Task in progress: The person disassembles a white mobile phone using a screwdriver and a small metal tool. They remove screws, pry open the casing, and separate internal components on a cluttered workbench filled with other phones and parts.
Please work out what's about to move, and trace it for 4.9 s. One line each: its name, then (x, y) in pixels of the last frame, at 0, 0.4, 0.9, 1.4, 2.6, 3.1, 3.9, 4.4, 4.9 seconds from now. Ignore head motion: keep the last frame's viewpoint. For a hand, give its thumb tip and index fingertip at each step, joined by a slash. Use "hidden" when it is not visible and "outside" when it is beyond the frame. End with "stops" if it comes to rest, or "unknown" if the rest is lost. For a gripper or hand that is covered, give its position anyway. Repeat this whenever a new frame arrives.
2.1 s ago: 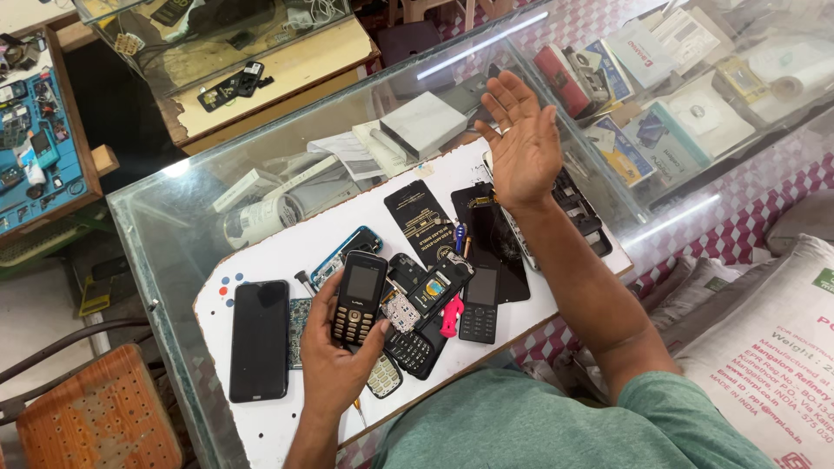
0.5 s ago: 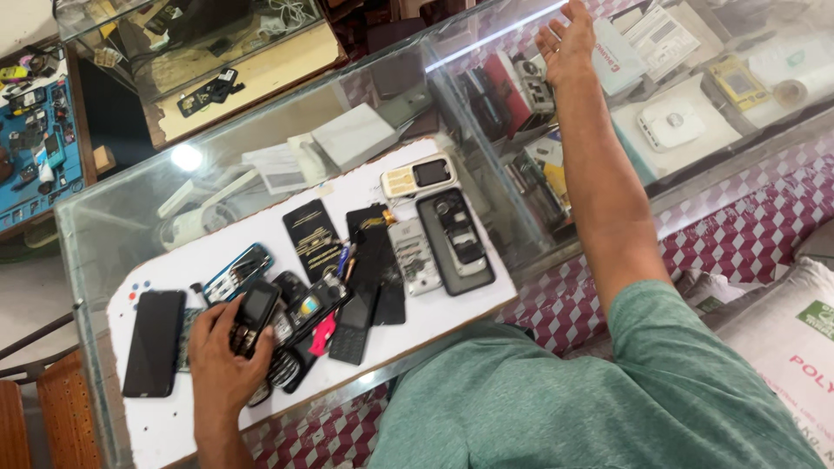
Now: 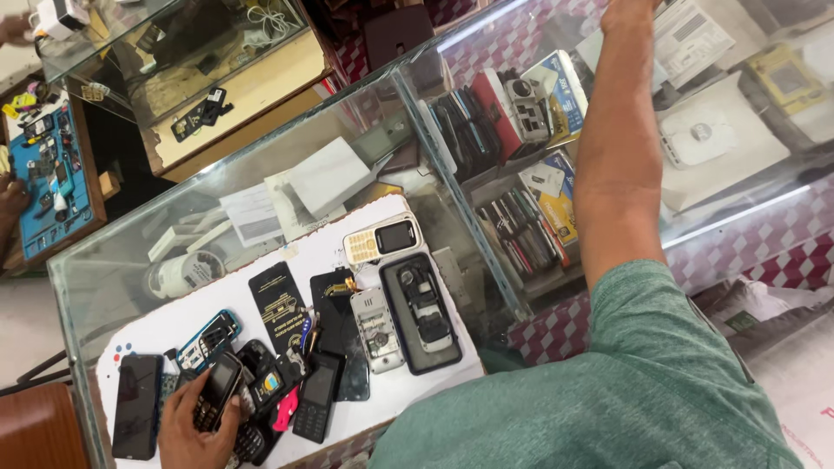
white smartphone with open back: hidden hidden (429, 89) (230, 406) (190, 390) (186, 390) (190, 387) (168, 392) (144, 405)
black phone with gold keys: (218, 392) (222, 399) (231, 402) hidden hidden (296, 349) (301, 349) (310, 325) (329, 282)
left hand: (232, 399)/(205, 372) (245, 404)/(212, 381) (215, 398)/(190, 381) (174, 415)/(241, 363) (161, 408)/(200, 365) (161, 404)/(193, 372) (167, 400)/(193, 370) (142, 409)/(170, 373) (125, 414)/(149, 379)

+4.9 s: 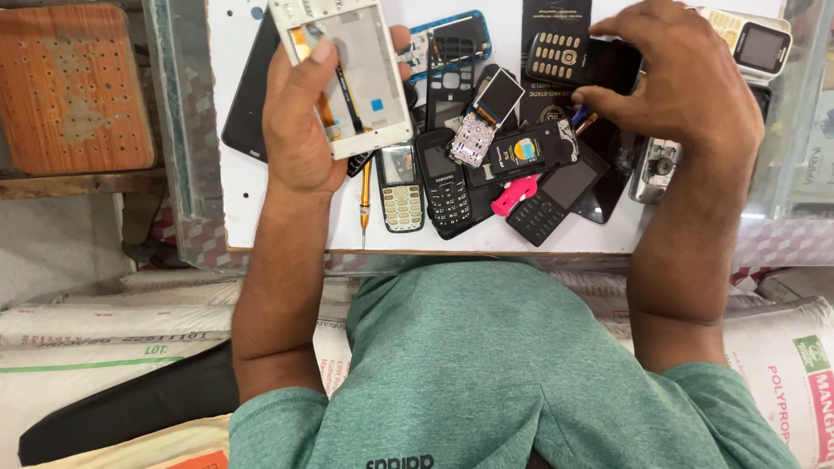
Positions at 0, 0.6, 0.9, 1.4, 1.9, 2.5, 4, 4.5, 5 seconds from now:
white smartphone with open back: (341, 59) (335, 62) (333, 73) (348, 57) (333, 68) (324, 75) (287, 40) stops
black phone with gold keys: (582, 60) (603, 46) (603, 46) (603, 46) (603, 46) (651, 15) outside stops
orange screwdriver: (365, 195) (365, 195) (365, 195) (365, 195) (365, 195) (365, 195) (365, 195) (365, 195) (385, 183)
blue phone housing: (440, 44) (440, 44) (440, 44) (498, 31) (501, 34) (541, 10) outside stops
pink plastic piece: (513, 194) (520, 180) (519, 177) hidden hidden hidden (627, 138) stops
black Samsung keypad phone: (443, 182) (468, 204) (468, 204) (482, 199) (495, 194) hidden (572, 72) stops
phone with silver keypad: (400, 188) (400, 188) (400, 188) (400, 188) (447, 188) (511, 158) outside stops
black keypad front cover: hidden (380, 144) (380, 144) (380, 144) (380, 144) (380, 144) (390, 114) (452, 51) (456, 50)
green circuit board: hidden hidden hidden hidden hidden hidden (363, 90) (418, 38) (421, 34)
phone board with small screen: (485, 117) (495, 123) (496, 120) (537, 77) (559, 69) (605, 52) (638, 49) stops
black phone body with round sticker: (525, 151) (548, 143) (560, 139) (583, 131) (602, 122) (645, 104) (666, 83) stops
dark grey keypad phone: (556, 195) (550, 222) (547, 225) (579, 244) (620, 270) (658, 260) outside stops
black sheet with gold print: (554, 33) (554, 33) (554, 33) (554, 33) (587, 36) (595, 13) hidden hidden hidden
left hand: (316, 50)/(360, 13) (337, 68)/(337, 7) (342, 76)/(326, 0) (364, 69)/outside (354, 76)/(328, 15) (343, 78)/(322, 24) (308, 50)/outside (320, 61)/outside (312, 55)/outside
right hand: (581, 101)/(602, 29) (498, 215)/(470, 109) (495, 207)/(472, 102) (453, 267)/(417, 155) (466, 220)/(435, 141) (501, 185)/(482, 110) (370, 224)/(337, 170) (411, 143)/(388, 100) (418, 158)/(406, 146)

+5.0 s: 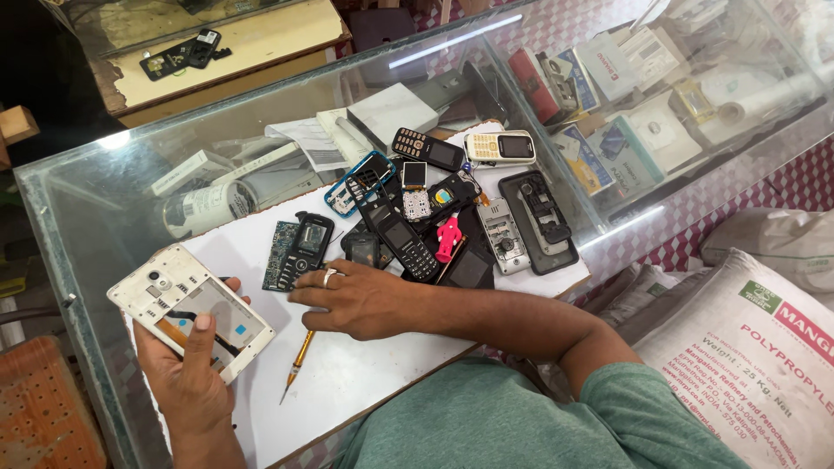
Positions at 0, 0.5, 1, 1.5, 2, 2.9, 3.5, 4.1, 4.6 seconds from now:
white smartphone with open back: (192, 313) (229, 315) (302, 350) (314, 351) (317, 353) (324, 344) stops
orange screwdriver: (300, 358) (353, 271) (358, 267) (362, 263) (366, 260) (395, 261) (400, 262) (379, 269) (381, 270)
left hand: (207, 310)/(170, 279) (238, 313)/(228, 286) (292, 349)/(291, 284) (314, 352)/(308, 283) (319, 349)/(308, 302) (345, 370)/(319, 294) (345, 362)/(314, 297) stops
right hand: (324, 326)/(313, 322) (357, 285)/(348, 275) (357, 309)/(346, 291) (353, 301)/(351, 280) (354, 299)/(358, 281) (365, 296)/(342, 294) (364, 296)/(337, 293) stops

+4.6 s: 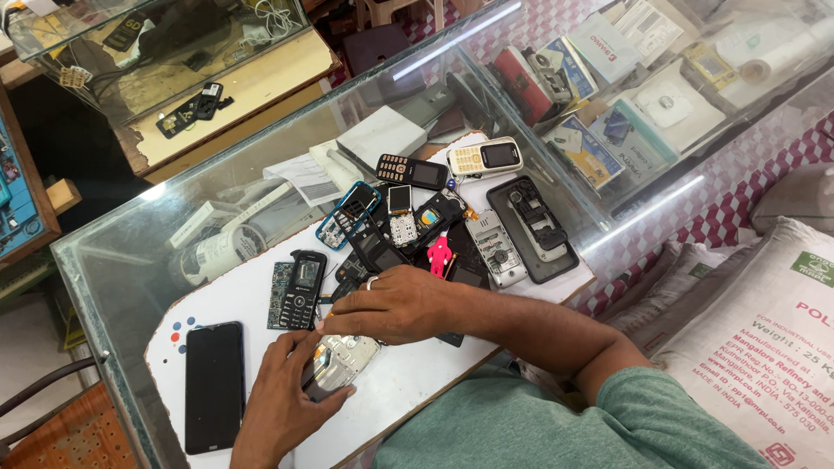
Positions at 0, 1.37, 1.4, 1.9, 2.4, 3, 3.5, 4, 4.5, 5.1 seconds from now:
white smartphone with open back: (328, 371) (332, 368) (331, 369) (338, 363) (333, 367) (342, 363) (347, 364) (350, 367) (352, 385) (346, 374)
orange screwdriver: (322, 324) (319, 314) (320, 310) (349, 273) (358, 260) (346, 306) (346, 310) (341, 317) (335, 338) (329, 341)
left hand: (353, 391)/(318, 327) (346, 392)/(323, 324) (346, 392)/(323, 324) (354, 391)/(331, 324) (361, 391)/(333, 329) (364, 386)/(337, 330) (372, 387)/(342, 330) (373, 391)/(345, 338) (369, 406)/(343, 351) (367, 396)/(340, 344)
right hand: (357, 329)/(324, 326) (350, 323)/(320, 309) (349, 319)/(322, 301) (351, 292)/(357, 269) (353, 279)/(361, 268) (348, 317)/(354, 291) (350, 322)/(353, 294) (349, 339)/(342, 312) (345, 353)/(326, 335) (341, 348)/(322, 342)

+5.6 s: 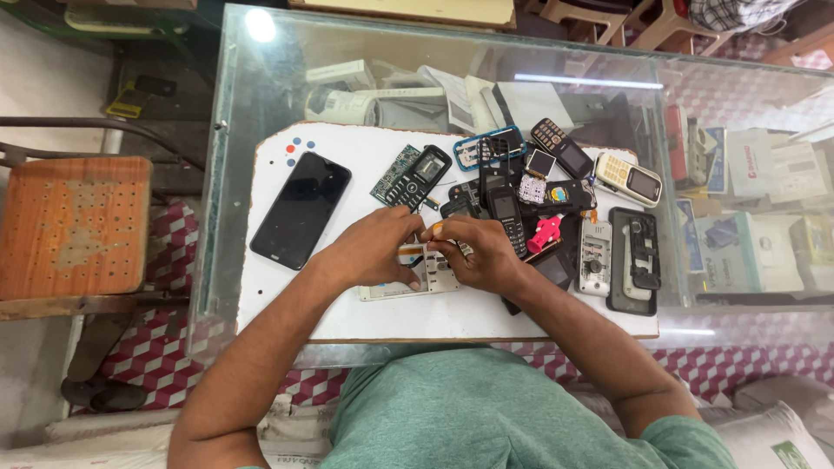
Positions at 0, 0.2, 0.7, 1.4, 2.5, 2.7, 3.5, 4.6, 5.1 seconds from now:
white smartphone with open back: (408, 274) (412, 269) (417, 278) (420, 279) (414, 282) (414, 282) (414, 281) (410, 286) (409, 291)
orange screwdriver: (433, 233) (435, 232) (450, 235) (443, 237) (471, 208) (470, 213) (460, 242) stops
left hand: (415, 289)/(416, 243) (416, 283)/(419, 240) (422, 294)/(425, 248) (422, 292)/(426, 245) (415, 301)/(412, 263) (416, 302)/(413, 262) (417, 303)/(412, 262) (414, 303)/(409, 265) (415, 311)/(409, 269)
right hand: (430, 246)/(437, 230) (439, 242)/(437, 227) (442, 247)/(458, 228) (436, 252)/(443, 232) (464, 220)/(485, 191) (460, 225)/(483, 197) (453, 257)/(471, 242) (460, 255)/(480, 239) (458, 260)/(469, 239)

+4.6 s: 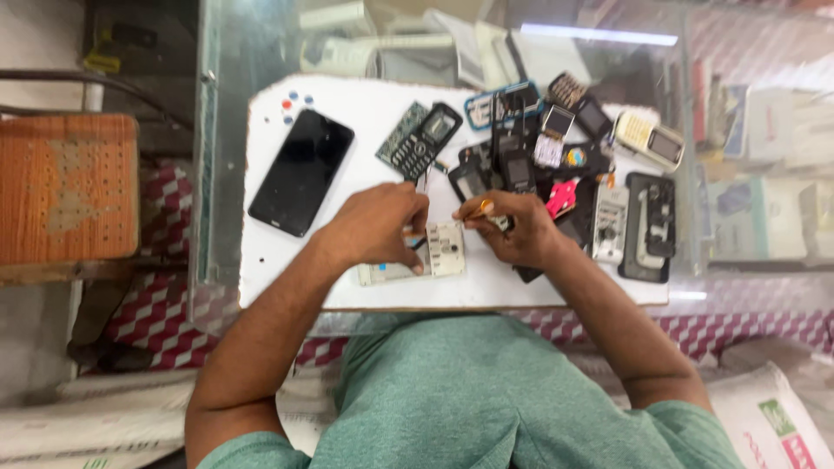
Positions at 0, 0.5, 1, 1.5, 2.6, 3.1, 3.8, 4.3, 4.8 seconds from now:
orange screwdriver: (478, 210) (471, 211) (472, 204) (477, 205) (485, 199) (477, 201) (488, 206) (478, 200) (494, 197)
left hand: (416, 273)/(411, 233) (417, 280)/(411, 237) (424, 268)/(418, 229) (427, 269)/(422, 226) (425, 267)/(420, 226) (424, 265)/(419, 224) (424, 262)/(421, 225) (426, 269)/(419, 228) (441, 250)/(433, 220)
right hand: (465, 222)/(488, 207) (463, 228)/(475, 206) (466, 225)/(478, 202) (467, 227)/(489, 197) (467, 219)/(494, 184) (468, 225)/(492, 193) (480, 225)/(501, 199) (477, 221)/(495, 190) (487, 209)/(516, 183)

